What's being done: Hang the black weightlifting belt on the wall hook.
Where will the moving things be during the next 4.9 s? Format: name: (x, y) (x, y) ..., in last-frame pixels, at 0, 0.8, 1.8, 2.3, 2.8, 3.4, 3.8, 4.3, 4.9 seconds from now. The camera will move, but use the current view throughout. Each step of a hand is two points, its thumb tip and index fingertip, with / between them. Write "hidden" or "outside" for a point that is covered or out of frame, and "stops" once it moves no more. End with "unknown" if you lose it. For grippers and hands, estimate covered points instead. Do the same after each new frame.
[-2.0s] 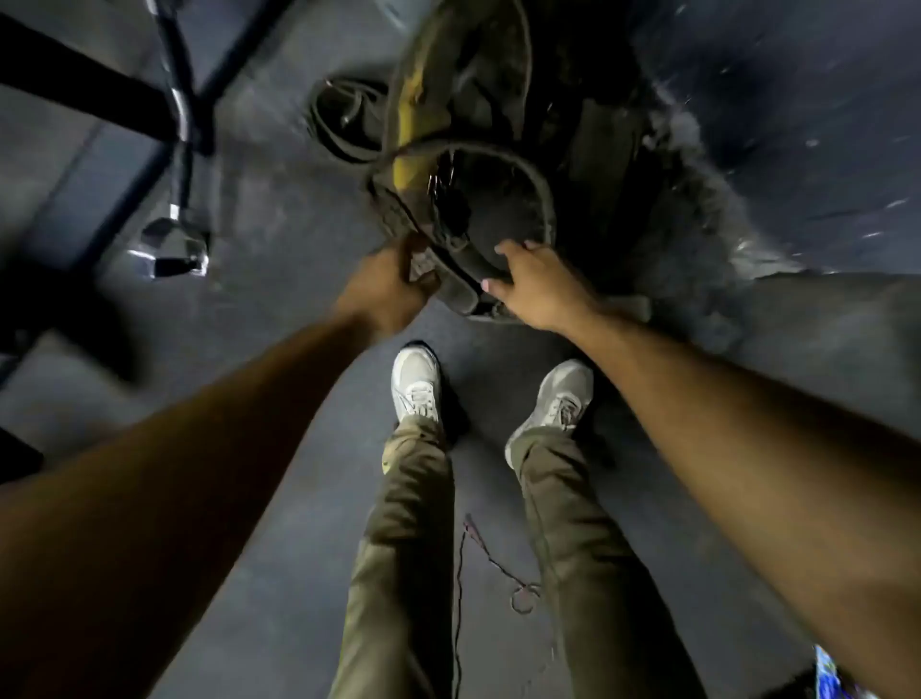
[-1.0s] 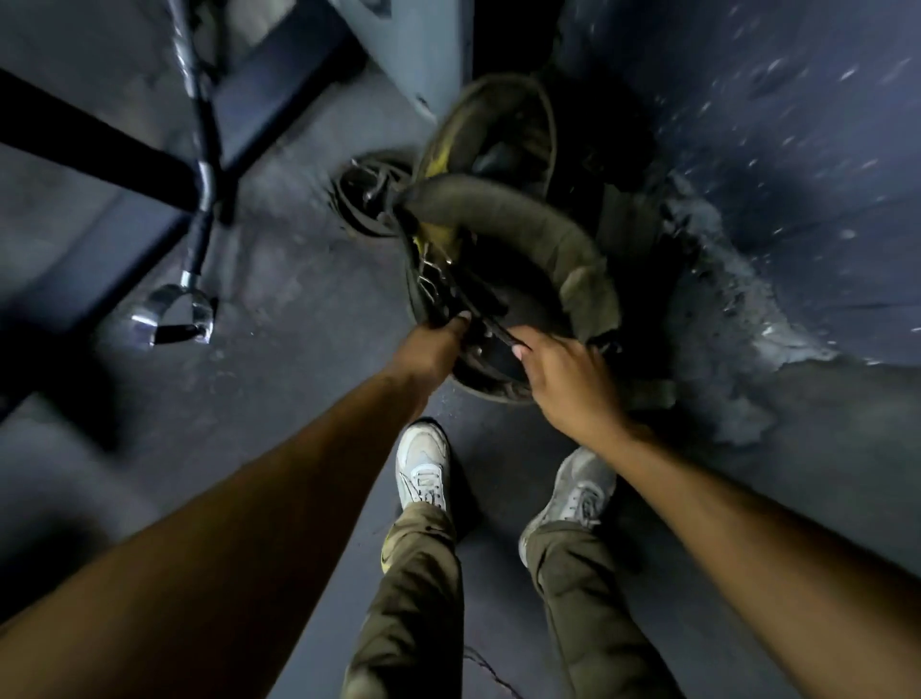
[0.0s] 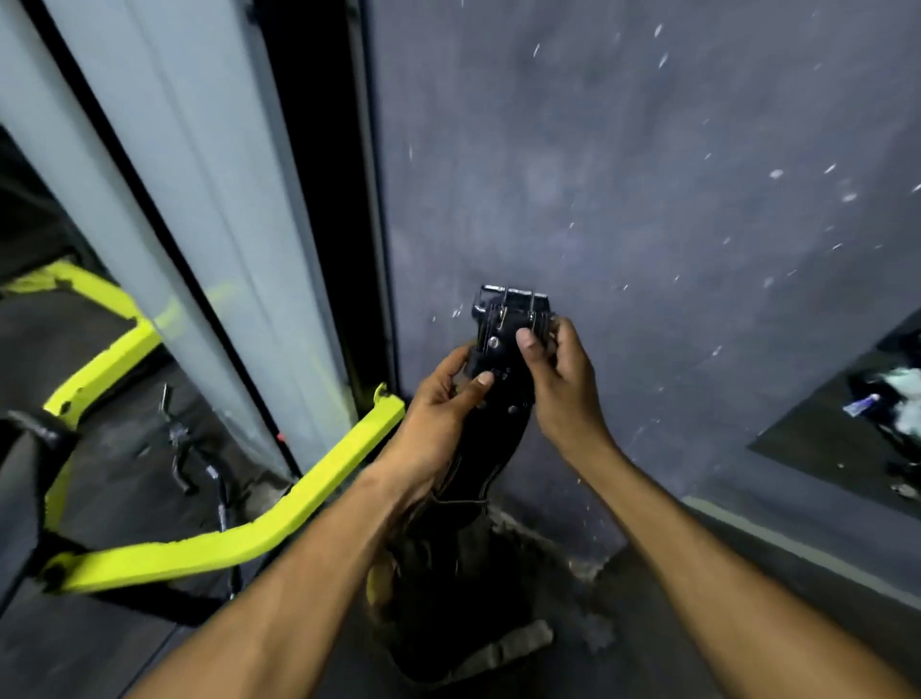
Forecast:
black USI weightlifting belt: (453, 512) (615, 365) (584, 281) (583, 330) (572, 386) (539, 365) (534, 308) (501, 351) (567, 289)
left hand: (490, 381)/(504, 349) outside (561, 356)/(565, 336) (592, 270)/(600, 237) outside outside outside outside outside
right hand: (524, 329)/(523, 328) outside unknown

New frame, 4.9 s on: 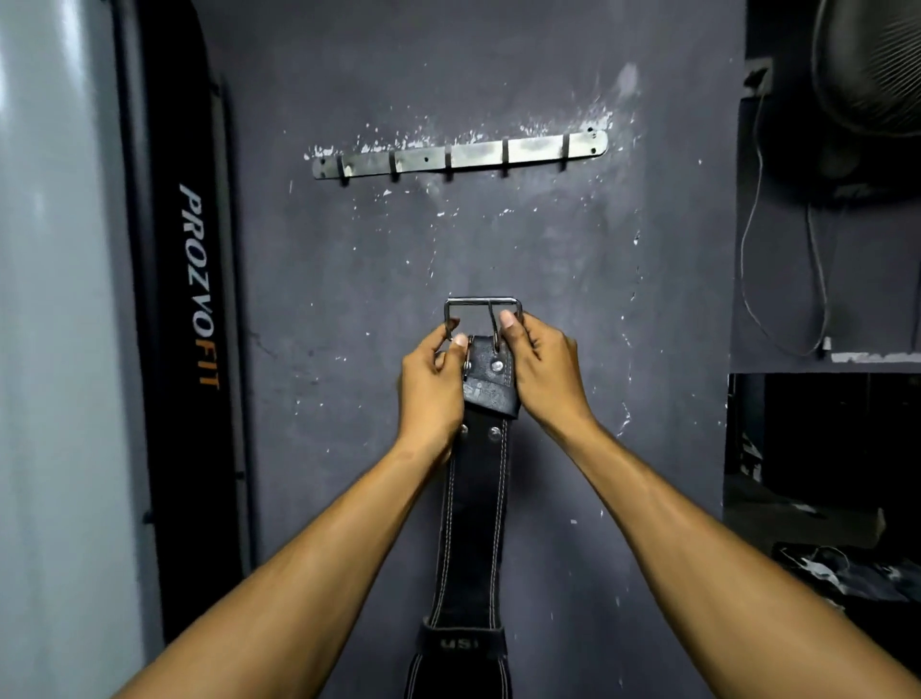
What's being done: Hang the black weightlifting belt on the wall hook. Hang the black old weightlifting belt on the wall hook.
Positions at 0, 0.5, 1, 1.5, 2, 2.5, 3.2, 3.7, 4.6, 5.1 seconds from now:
black USI weightlifting belt: (460, 663) (560, 454) (570, 433) (555, 457) (573, 439) (572, 468) (579, 506) (549, 494) stops
left hand: (458, 337)/(463, 324) (528, 150)/(528, 189) (546, 175)/(543, 203) (557, 269)/(566, 285) (557, 371)/(556, 383) (567, 551)/(563, 518) outside/(566, 698) outside outside outside
right hand: (505, 311)/(511, 353) (590, 123)/(601, 176) (600, 158)/(592, 206) (575, 251)/(562, 284) (575, 362)/(575, 379) (569, 532)/(572, 502) outside/(600, 688) outside outside outside

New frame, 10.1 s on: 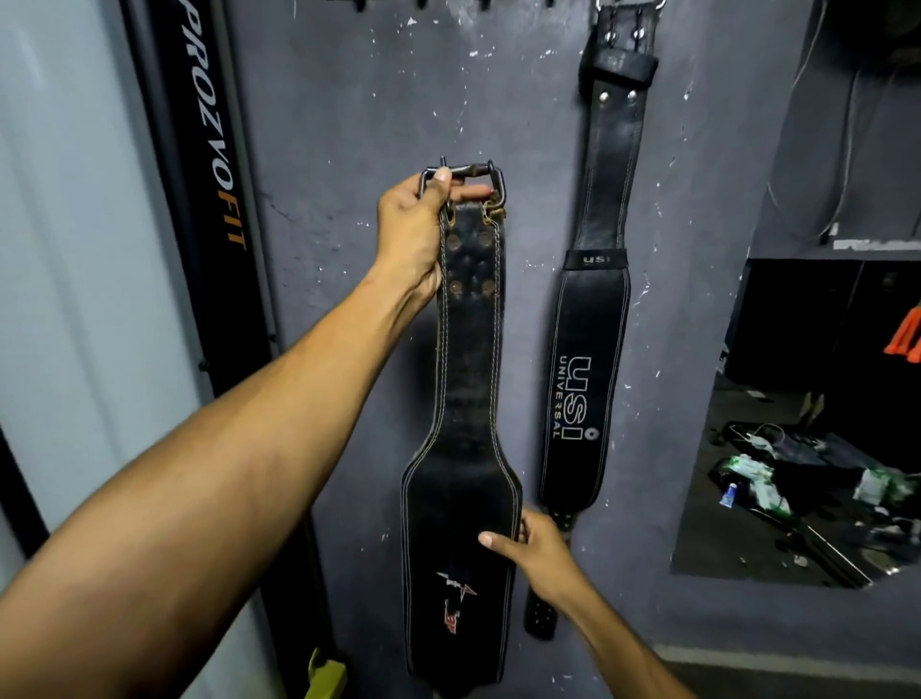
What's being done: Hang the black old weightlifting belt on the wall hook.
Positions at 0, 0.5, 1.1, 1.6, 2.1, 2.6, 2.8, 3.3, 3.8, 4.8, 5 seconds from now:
worn wide black weightlifting belt with red logo: (460, 512) (488, 466) (536, 298) (534, 278) (527, 289) (519, 300) (523, 314) (534, 330) (547, 347) (499, 511) (499, 511)
left hand: (445, 182)/(473, 189) (489, 154)/(505, 165) outside outside (532, 54)/(539, 92) (519, 184)/(514, 213) (507, 276)/(519, 270) (517, 357)/(521, 345) (524, 450)/(520, 440) outside outside
right hand: (484, 541)/(482, 511) (529, 158)/(524, 153) outside outside (563, 49)/(552, 76) (543, 172)/(549, 155) (543, 242)/(542, 230) (547, 341)/(544, 336) (544, 454)/(540, 435) outside outside

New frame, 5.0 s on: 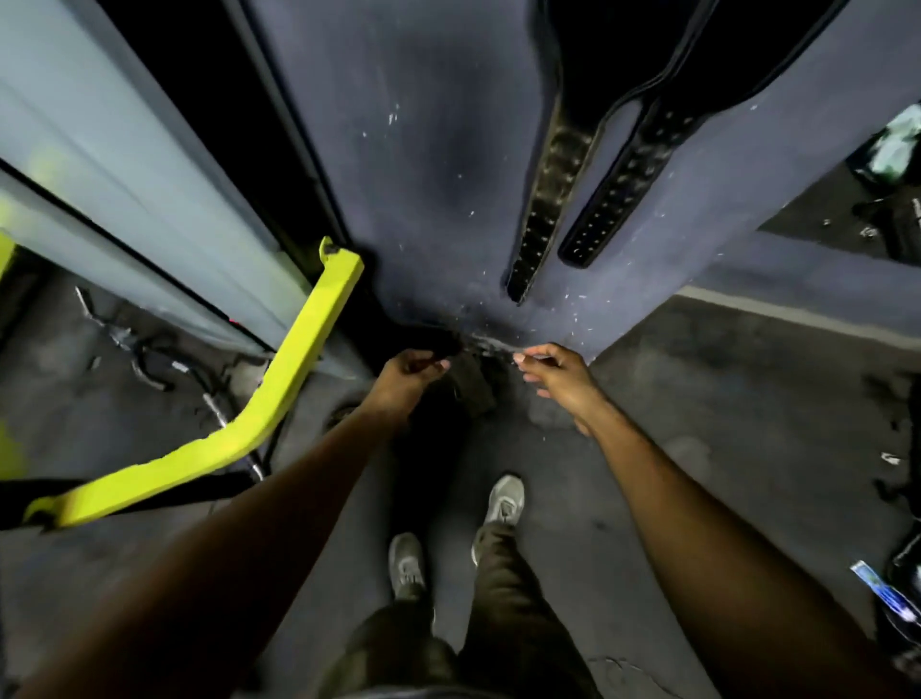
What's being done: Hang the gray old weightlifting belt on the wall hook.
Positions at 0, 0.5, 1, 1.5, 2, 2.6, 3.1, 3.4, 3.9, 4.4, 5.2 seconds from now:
old gray weightlifting belt: (472, 382) (472, 382) (468, 381) (473, 369) (490, 280) (505, 241) (803, 262) (808, 77) hidden hidden hidden
left hand: (445, 368)/(439, 365) (441, 358)/(445, 356) (455, 371)/(460, 375) (460, 366)/(466, 366) (465, 243)/(469, 256) (447, 261)/(440, 252) unknown
right hand: (515, 359)/(519, 358) (485, 359)/(489, 363) (467, 365)/(482, 366) (472, 353)/(489, 373) (513, 247)/(495, 256) outside outside unknown

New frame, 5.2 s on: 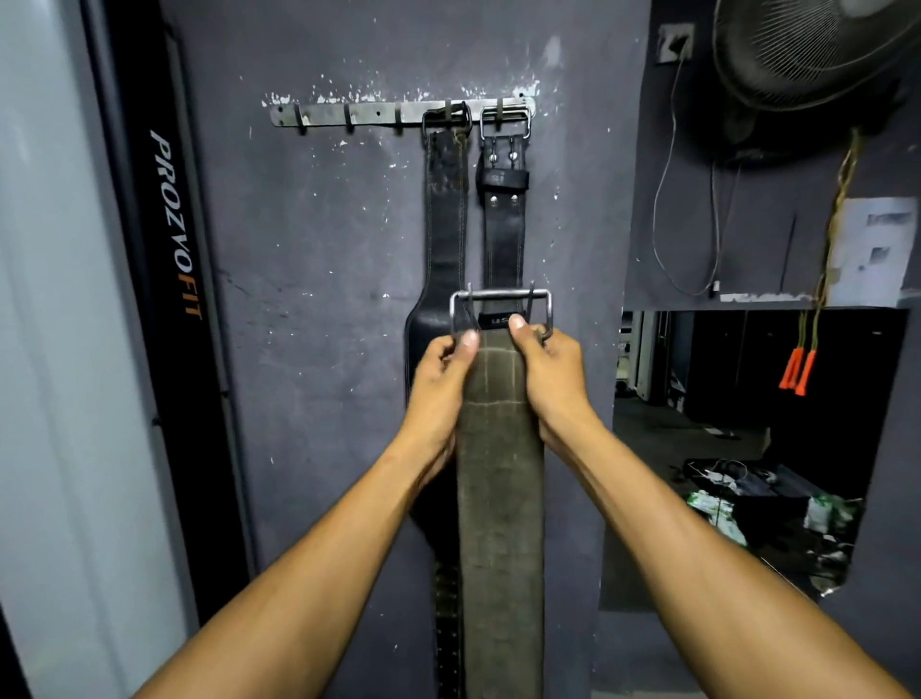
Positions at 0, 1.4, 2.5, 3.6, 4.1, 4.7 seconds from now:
old gray weightlifting belt: (501, 555) (494, 484) (446, 531) (477, 528) (425, 387) (411, 320)
left hand: (477, 339)/(486, 352) (491, 607)/(488, 582) (412, 317)/(428, 331) (439, 315)/(443, 337) (383, 185)/(385, 213) (387, 122)/(388, 147)
right hand: (512, 318)/(507, 351) (500, 281)/(493, 288) (437, 525)/(434, 517) (486, 312)/(486, 316) (418, 194)/(436, 158) (407, 125)/(429, 97)

